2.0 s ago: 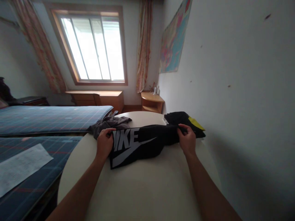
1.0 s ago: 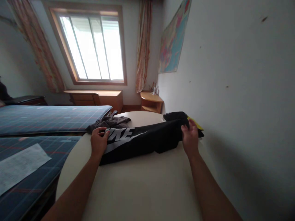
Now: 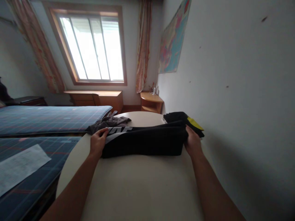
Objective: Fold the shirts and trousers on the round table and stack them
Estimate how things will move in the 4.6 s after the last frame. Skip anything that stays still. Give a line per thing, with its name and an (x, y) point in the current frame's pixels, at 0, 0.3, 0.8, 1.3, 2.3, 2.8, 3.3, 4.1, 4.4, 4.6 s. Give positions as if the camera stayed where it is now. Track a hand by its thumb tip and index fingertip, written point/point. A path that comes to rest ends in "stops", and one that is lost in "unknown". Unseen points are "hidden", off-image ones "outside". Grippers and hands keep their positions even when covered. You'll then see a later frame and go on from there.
black Nike T-shirt: (145, 141) (147, 142) (142, 144) (141, 144) (146, 163) (146, 174) (145, 182) (142, 180) (142, 177) (142, 177)
left hand: (108, 130)/(108, 129) (116, 137)/(115, 125) (116, 135)/(113, 128) (124, 138)/(125, 134) (142, 168)/(145, 152) (138, 187)/(143, 179) (133, 163)/(132, 160) (122, 133)/(123, 133) (113, 128)/(113, 127) (126, 137)/(128, 132)
right hand: (187, 127)/(184, 124) (186, 131)/(187, 127) (150, 160)/(149, 155) (151, 155)/(149, 152) (148, 166)/(147, 147) (156, 208)/(150, 177) (160, 182)/(158, 168) (180, 152)/(179, 152) (190, 144)/(189, 145) (175, 146)/(174, 144)

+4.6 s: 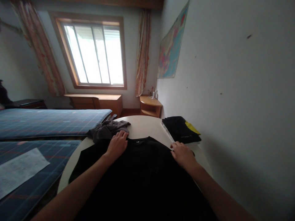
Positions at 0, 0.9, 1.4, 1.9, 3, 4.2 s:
left hand: (126, 141)/(128, 136) (141, 153)/(138, 144) (143, 156)/(141, 147) (143, 157)/(146, 148) (145, 156)/(143, 147) (143, 152)/(143, 145)
right hand: (173, 151)/(172, 149) (158, 146)/(159, 149) (160, 149)/(160, 150) (161, 150)/(162, 151) (164, 147)/(163, 147) (156, 149)/(153, 145)

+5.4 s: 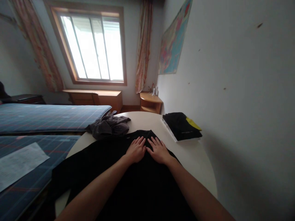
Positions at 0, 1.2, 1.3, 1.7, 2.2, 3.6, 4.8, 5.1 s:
black Nike T-shirt: (138, 178) (140, 175) (141, 174) (138, 171) (139, 168) (141, 165) (144, 169) (144, 169)
left hand: (145, 147)/(145, 139) (126, 137)/(127, 137) (126, 139)/(126, 139) (131, 126)/(132, 124) (124, 132)/(119, 132) (109, 125)/(101, 125) (146, 148)/(145, 138) (146, 148)/(145, 134)
right hand: (146, 147)/(148, 139) (150, 147)/(152, 139) (151, 147)/(153, 139) (153, 146)/(156, 138) unknown

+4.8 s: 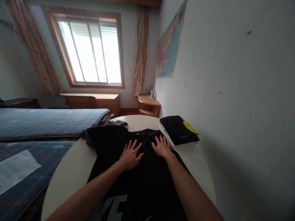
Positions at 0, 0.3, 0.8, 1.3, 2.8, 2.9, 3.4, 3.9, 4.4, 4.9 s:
left hand: (143, 154)/(141, 144) (142, 154)/(142, 139) (149, 152)/(148, 145) (149, 153)/(150, 146) (148, 148)/(147, 141) (148, 148)/(146, 141) (144, 148)/(145, 141) (142, 146)/(144, 141) (147, 146)/(146, 140) (111, 137)/(105, 127)
right hand: (152, 143)/(157, 137) (151, 144)/(155, 137) (162, 141)/(163, 139) (167, 143)/(165, 139) (152, 161)/(149, 154) (151, 162)/(148, 154) (152, 159)/(146, 150) (145, 159)/(144, 147) (158, 154)/(155, 144) (148, 146)/(154, 141)

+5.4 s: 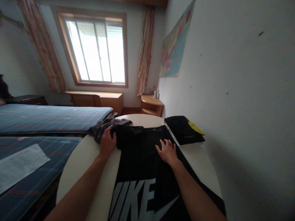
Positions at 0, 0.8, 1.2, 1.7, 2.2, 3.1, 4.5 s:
black Nike T-shirt: (147, 171) (148, 171) (148, 172) (148, 169) (147, 166) (147, 166) (150, 164)
left hand: (114, 132)/(112, 125) (120, 133)/(121, 125) (119, 136)/(121, 123) (117, 136)/(113, 124) (133, 143)/(136, 129) (128, 147)/(128, 143) (136, 143)/(135, 138)
right hand: (157, 145)/(161, 140) (157, 146)/(161, 140) (157, 146)/(161, 140) (134, 144)/(136, 136) unknown

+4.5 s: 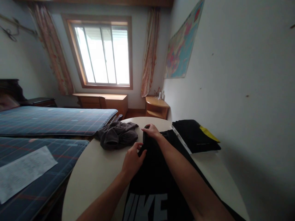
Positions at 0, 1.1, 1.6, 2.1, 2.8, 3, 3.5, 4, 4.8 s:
black Nike T-shirt: (159, 175) (166, 181) (160, 174) (160, 173) (165, 176) (166, 175) (165, 171) (162, 160) (164, 160)
left hand: (144, 150)/(143, 145) (160, 178)/(162, 161) (145, 158)/(145, 153) (144, 161)/(143, 152) (155, 172)/(157, 159) (157, 187)/(160, 168) (154, 181)/(159, 169) (150, 166)/(150, 157) (155, 179)/(160, 166)
right hand: (143, 128)/(145, 127) (161, 164)/(157, 154) (154, 145)/(154, 138) (154, 140)/(152, 135) (177, 158)/(175, 151) (185, 161)/(185, 157) (178, 160)/(178, 158) (179, 157)/(179, 151) (174, 180)/(168, 167)

